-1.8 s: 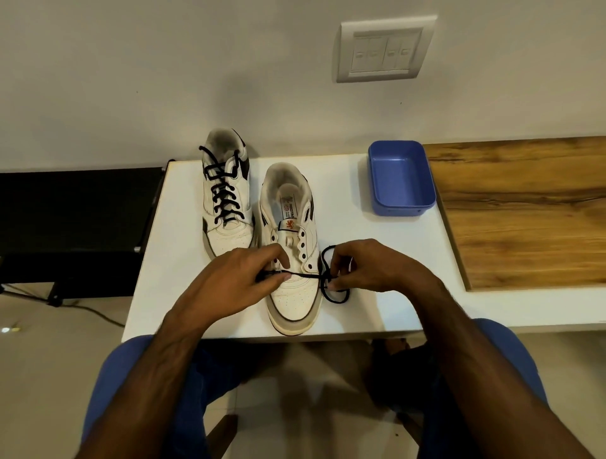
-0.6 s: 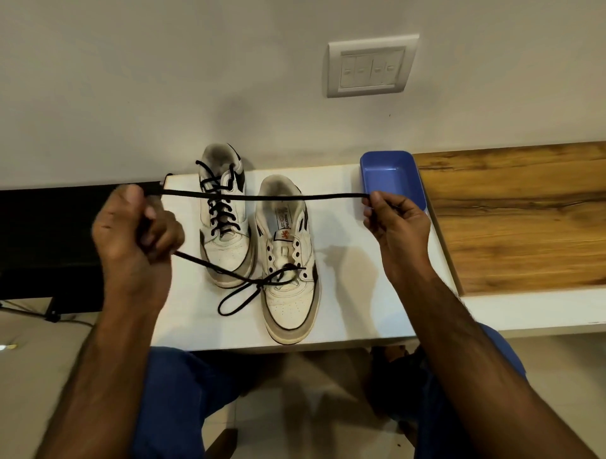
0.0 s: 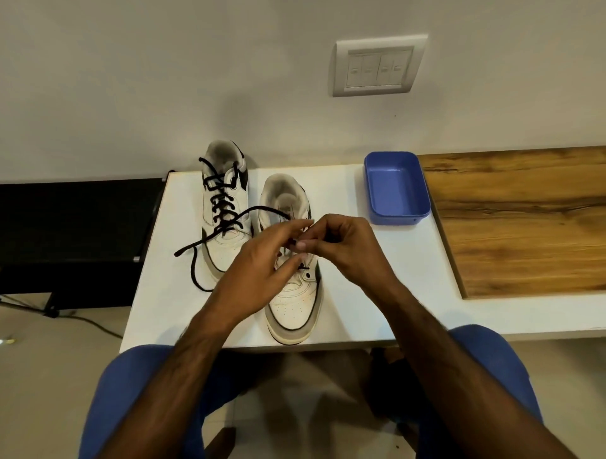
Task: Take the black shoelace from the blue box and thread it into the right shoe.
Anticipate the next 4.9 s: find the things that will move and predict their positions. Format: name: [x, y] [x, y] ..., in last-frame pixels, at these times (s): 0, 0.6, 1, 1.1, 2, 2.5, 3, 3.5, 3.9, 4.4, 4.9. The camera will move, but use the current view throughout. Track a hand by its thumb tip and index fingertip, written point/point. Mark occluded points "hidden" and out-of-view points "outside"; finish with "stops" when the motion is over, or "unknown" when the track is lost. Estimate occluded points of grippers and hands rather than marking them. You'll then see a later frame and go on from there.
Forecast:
black shoelace: [230, 221] [232, 220] [231, 219] [232, 218] [269, 269] [204, 263] [236, 276] [204, 284] stops
left hand: [303, 257]/[309, 225] [286, 264]/[282, 263] [293, 263]/[289, 261] [292, 265]/[288, 262] [200, 208]/[195, 206] [158, 183]/[149, 183] [201, 212]/[194, 214] [292, 265]/[288, 262] [296, 275]/[292, 273] [301, 275]/[301, 273] [301, 278]/[302, 275]
right hand: [302, 244]/[303, 241] [292, 279]/[313, 269] [288, 274]/[313, 268] [289, 273]/[314, 267] [296, 236]/[295, 244] [269, 255]/[264, 261] [233, 202]/[231, 204] [297, 271]/[316, 269] [297, 273]/[312, 273] [308, 273]/[315, 273] [318, 271]/[318, 274]

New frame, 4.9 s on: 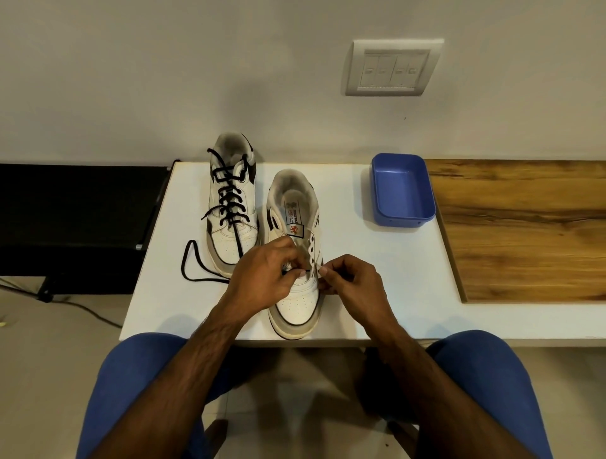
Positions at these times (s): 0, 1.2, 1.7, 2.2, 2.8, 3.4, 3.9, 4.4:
black shoelace: [210, 274] [214, 274] [214, 274] [214, 274] [214, 273] [298, 276] [322, 268] [320, 268]
left hand: [305, 273]/[307, 270] [304, 274]/[308, 272] [305, 272]/[306, 271] [311, 273]/[315, 262] [308, 270]/[309, 248] [319, 293]/[318, 256] stops
right hand: [323, 267]/[323, 270] [320, 267]/[324, 266] [317, 276]/[320, 271] [319, 273]/[318, 271] [315, 274]/[318, 271] [343, 247]/[346, 248] [345, 252]/[342, 246] [332, 251]/[328, 246]

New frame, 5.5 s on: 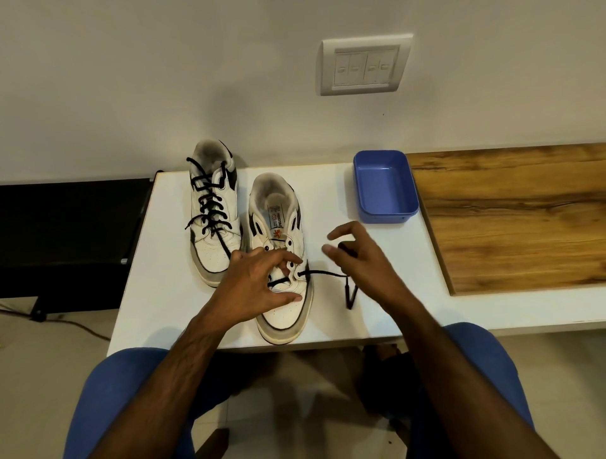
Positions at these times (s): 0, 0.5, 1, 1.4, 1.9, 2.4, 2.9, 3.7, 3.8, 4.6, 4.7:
black shoelace: [317, 273] [326, 259] [331, 271] [344, 305] [336, 277] [347, 269] [332, 267] [336, 270] [336, 271] [317, 263] [318, 259]
left hand: [303, 298]/[299, 258] [303, 299]/[298, 261] [298, 300]/[294, 263] [298, 301]/[294, 263] [296, 302]/[293, 264] [297, 301]/[292, 265] [200, 260]/[197, 247] [186, 238]/[185, 240] [157, 229]/[155, 230] [224, 262]/[232, 258] [230, 265]/[237, 261]
right hand: [320, 250]/[325, 247] [347, 221]/[349, 231] [304, 261]/[306, 262] [303, 272]/[311, 265] [338, 236]/[334, 241] [385, 206]/[379, 205] [344, 251]/[349, 224] [255, 288]/[256, 269] [256, 288]/[258, 270] [338, 298]/[340, 284] [332, 296]/[342, 275]

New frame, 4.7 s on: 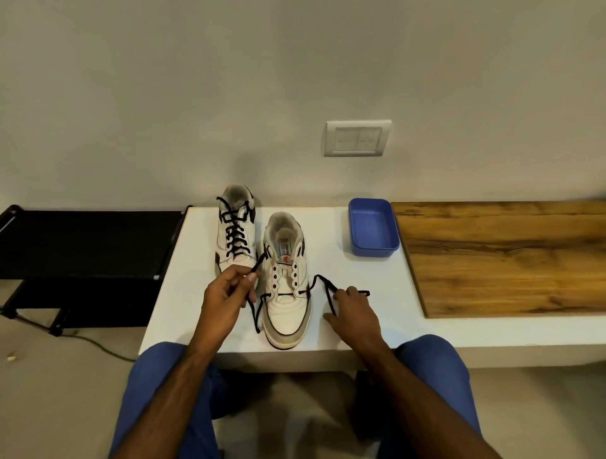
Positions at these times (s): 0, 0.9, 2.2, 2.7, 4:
black shoelace: [317, 279] [298, 211] [262, 308] [277, 299] [251, 280]
left hand: [251, 277]/[256, 275] [253, 168]/[260, 167] [245, 166]/[255, 173] [260, 292]/[256, 289] [224, 253]/[220, 262]
right hand: [327, 313]/[336, 296] [342, 174]/[320, 170] [258, 299]/[270, 291] [281, 325]/[294, 315] [265, 300]/[269, 285]

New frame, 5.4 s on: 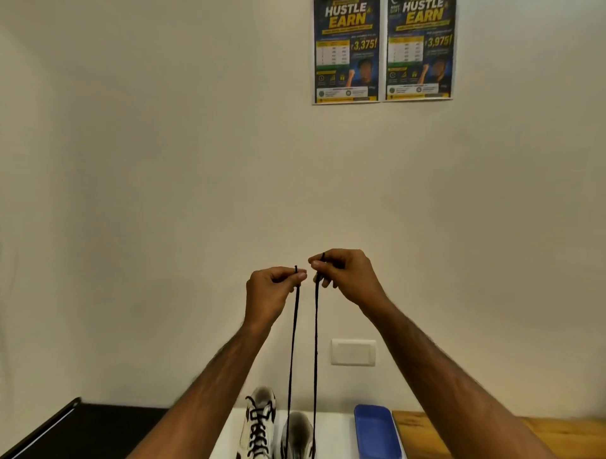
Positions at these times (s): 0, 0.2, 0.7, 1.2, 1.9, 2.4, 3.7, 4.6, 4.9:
black shoelace: [315, 350] [316, 351] [325, 408] outside outside outside outside outside outside
left hand: [304, 273]/[303, 272] [301, 268]/[302, 270] [284, 315]/[289, 315] [280, 445]/[288, 443] outside outside outside outside/[296, 442] outside/[296, 443]
right hand: [315, 262]/[311, 264] [316, 251]/[307, 259] [324, 301]/[320, 308] [338, 446]/[339, 430] outside outside [341, 458]/outside [350, 437]/[348, 437] outside

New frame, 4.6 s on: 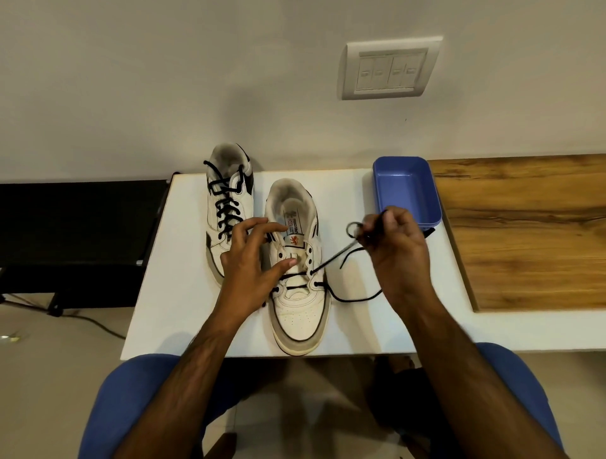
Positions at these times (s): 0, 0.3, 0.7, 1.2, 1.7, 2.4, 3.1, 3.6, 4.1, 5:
black shoelace: [341, 253] [334, 294] [342, 243] [346, 237] [346, 258] [362, 289] [333, 262] [330, 261] [322, 266] [322, 289]
left hand: [300, 262]/[286, 228] [298, 261]/[286, 228] [291, 259]/[282, 232] [314, 279]/[315, 263] [327, 278]/[321, 276] [331, 265]/[327, 225] [302, 295]/[289, 296] [313, 254]/[307, 237] [295, 243]/[302, 250] [290, 259]/[293, 243]
right hand: [380, 217]/[376, 219] [315, 267]/[320, 265] [369, 222]/[366, 222] [372, 210]/[366, 212] [342, 240]/[340, 243] [322, 241]/[323, 260] [409, 191]/[403, 206] [350, 207]/[309, 221] [327, 226]/[313, 225] [300, 264]/[292, 257]

